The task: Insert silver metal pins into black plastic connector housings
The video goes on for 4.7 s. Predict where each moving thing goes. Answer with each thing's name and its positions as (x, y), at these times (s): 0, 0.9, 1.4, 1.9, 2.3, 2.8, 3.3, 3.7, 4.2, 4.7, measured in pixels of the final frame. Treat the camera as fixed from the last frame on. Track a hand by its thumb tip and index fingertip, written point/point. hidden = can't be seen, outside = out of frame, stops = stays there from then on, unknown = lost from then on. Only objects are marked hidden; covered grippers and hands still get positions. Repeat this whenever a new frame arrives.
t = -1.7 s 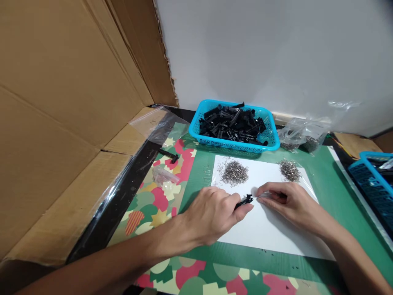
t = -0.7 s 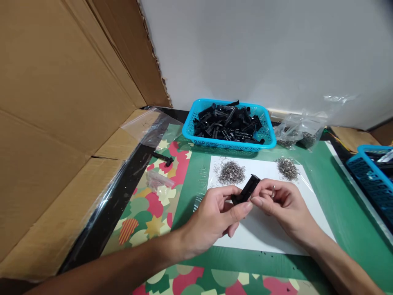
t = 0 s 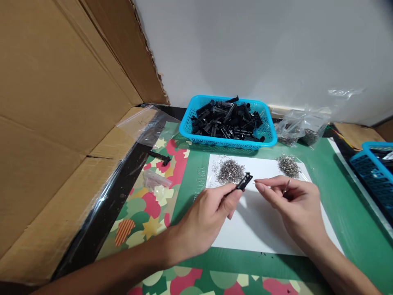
black plastic connector housing: (243, 184) (240, 202) (241, 203) (242, 205) (244, 210) (246, 210) (247, 210) (245, 208) (244, 203) (243, 191)
thin metal pin-pushing tool: (287, 186) hidden hidden hidden (272, 202) (273, 179) (271, 183) (264, 183) hidden hidden
silver metal pin: (255, 182) (247, 190) (247, 193) hidden hidden hidden hidden hidden hidden hidden
left hand: (243, 190)/(233, 214) (256, 221)/(228, 212) (257, 222)/(228, 214) (257, 223)/(229, 216) (255, 219)/(231, 216) (255, 222)/(232, 215) (256, 223)/(232, 220) (250, 215)/(230, 221) (244, 207)/(232, 219) (241, 194)/(241, 185)
right hand: (258, 184)/(254, 185) (249, 190)/(249, 200) (249, 193)/(243, 196) (267, 178)/(262, 197) (265, 175)/(261, 204) (251, 173)/(258, 200) (250, 177)/(259, 204) (247, 177)/(254, 203) (303, 156)/(296, 196) (272, 173)/(272, 176)

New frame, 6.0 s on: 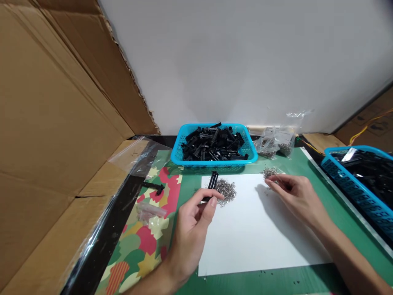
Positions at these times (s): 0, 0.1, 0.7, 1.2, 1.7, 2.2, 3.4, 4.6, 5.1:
black plastic connector housing: (211, 185) (211, 185) (212, 189) (213, 190) (216, 190) (216, 189) (218, 190) (231, 198) (225, 193)
left hand: (217, 198)/(220, 199) (215, 197)/(218, 199) (216, 199)/(221, 204) (218, 199)/(222, 205) (221, 201)/(224, 208) (221, 199)/(225, 207) (223, 200)/(227, 207) (234, 210)/(233, 226) (228, 209)/(230, 220)
right hand: (266, 182)/(267, 187) (264, 182)/(265, 187) (233, 182)/(235, 186) (236, 182)/(238, 188) (234, 185)/(237, 190) (236, 181)/(238, 187) (245, 191)/(245, 198) (235, 212)/(231, 207) (233, 210)/(234, 214)

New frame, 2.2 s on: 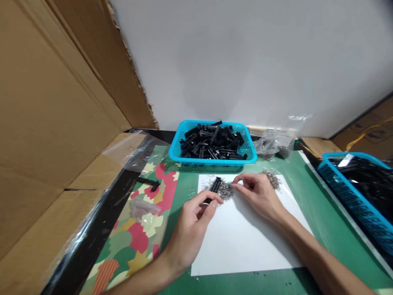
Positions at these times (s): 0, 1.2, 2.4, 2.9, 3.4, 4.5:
black plastic connector housing: (214, 189) (216, 190) (229, 199) (223, 194) (221, 195) (228, 202)
thin metal pin-pushing tool: hidden hidden hidden (252, 206) (256, 226) hidden
left hand: (219, 200)/(222, 207) (221, 201)/(224, 208) (232, 212)/(230, 227) (225, 210)/(227, 221) (229, 210)/(226, 187) (237, 228)/(230, 206)
right hand: (234, 182)/(236, 188) (243, 193)/(243, 199) (232, 213)/(228, 209) (231, 211)/(231, 216) (238, 211)/(234, 216) (241, 220)/(232, 226)

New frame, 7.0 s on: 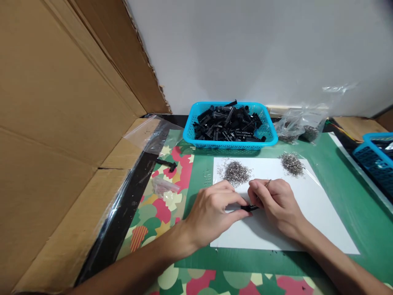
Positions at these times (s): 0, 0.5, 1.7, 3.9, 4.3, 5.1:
black plastic connector housing: (247, 208) (245, 210) (250, 183) hidden hidden hidden
black plastic connector housing: hidden hidden hidden (238, 145) (249, 197) (231, 167)
left hand: (248, 212)/(247, 209) (249, 211)/(247, 214) (237, 188)/(242, 185) unknown
right hand: (249, 180)/(260, 211) (249, 183)/(257, 213) (273, 157)/(265, 173) (231, 142)/(233, 146) (249, 185)/(248, 185) (258, 175)/(259, 180)

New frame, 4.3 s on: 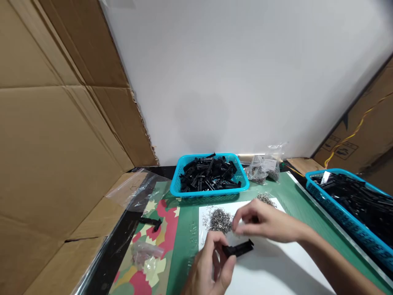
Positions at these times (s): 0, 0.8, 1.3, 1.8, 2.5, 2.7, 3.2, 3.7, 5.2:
black plastic connector housing: (238, 249) (220, 218) (228, 229) (227, 226) (226, 227) (228, 227) (233, 242) (235, 244) (243, 247)
silver metal pin: hidden hidden hidden (229, 239) (230, 239) (235, 234) (242, 232) (242, 232) hidden
left hand: (231, 252)/(228, 249) (224, 231)/(223, 235) (234, 242)/(232, 245) (230, 240)/(229, 248) (228, 242)/(230, 253) (229, 242)/(233, 246) (236, 249)/(239, 238) (239, 253)/(242, 239) (246, 262)/(249, 245)
right hand: (237, 235)/(237, 235) (244, 224)/(245, 228) (230, 236)/(230, 241) (230, 238)/(229, 242) (237, 242)/(228, 243) (240, 235)/(237, 239) (245, 235)/(247, 240) (245, 236)/(245, 240) (246, 206)/(255, 237)

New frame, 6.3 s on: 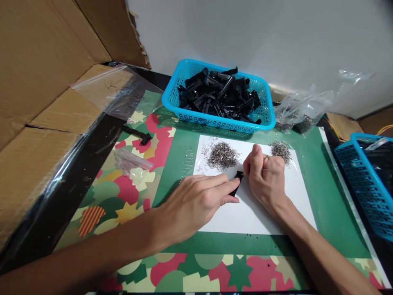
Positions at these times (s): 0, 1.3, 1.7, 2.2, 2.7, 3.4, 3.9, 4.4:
black plastic connector housing: (235, 184) (235, 182) (234, 182) (222, 152) (225, 153) (229, 163) stops
left hand: (238, 195)/(242, 184) (237, 194)/(240, 181) (235, 191)/(241, 180) (221, 165)/(229, 155) (223, 167)/(232, 161) (232, 181)/(234, 184) (227, 179)/(227, 185) (225, 181)/(229, 185)
right hand: (252, 148)/(246, 178) (253, 142)/(247, 176) (247, 144)/(243, 175) (281, 141)/(256, 162) (242, 173)/(241, 177) (236, 177)/(235, 184) (237, 178)/(230, 177) (233, 177)/(230, 182)

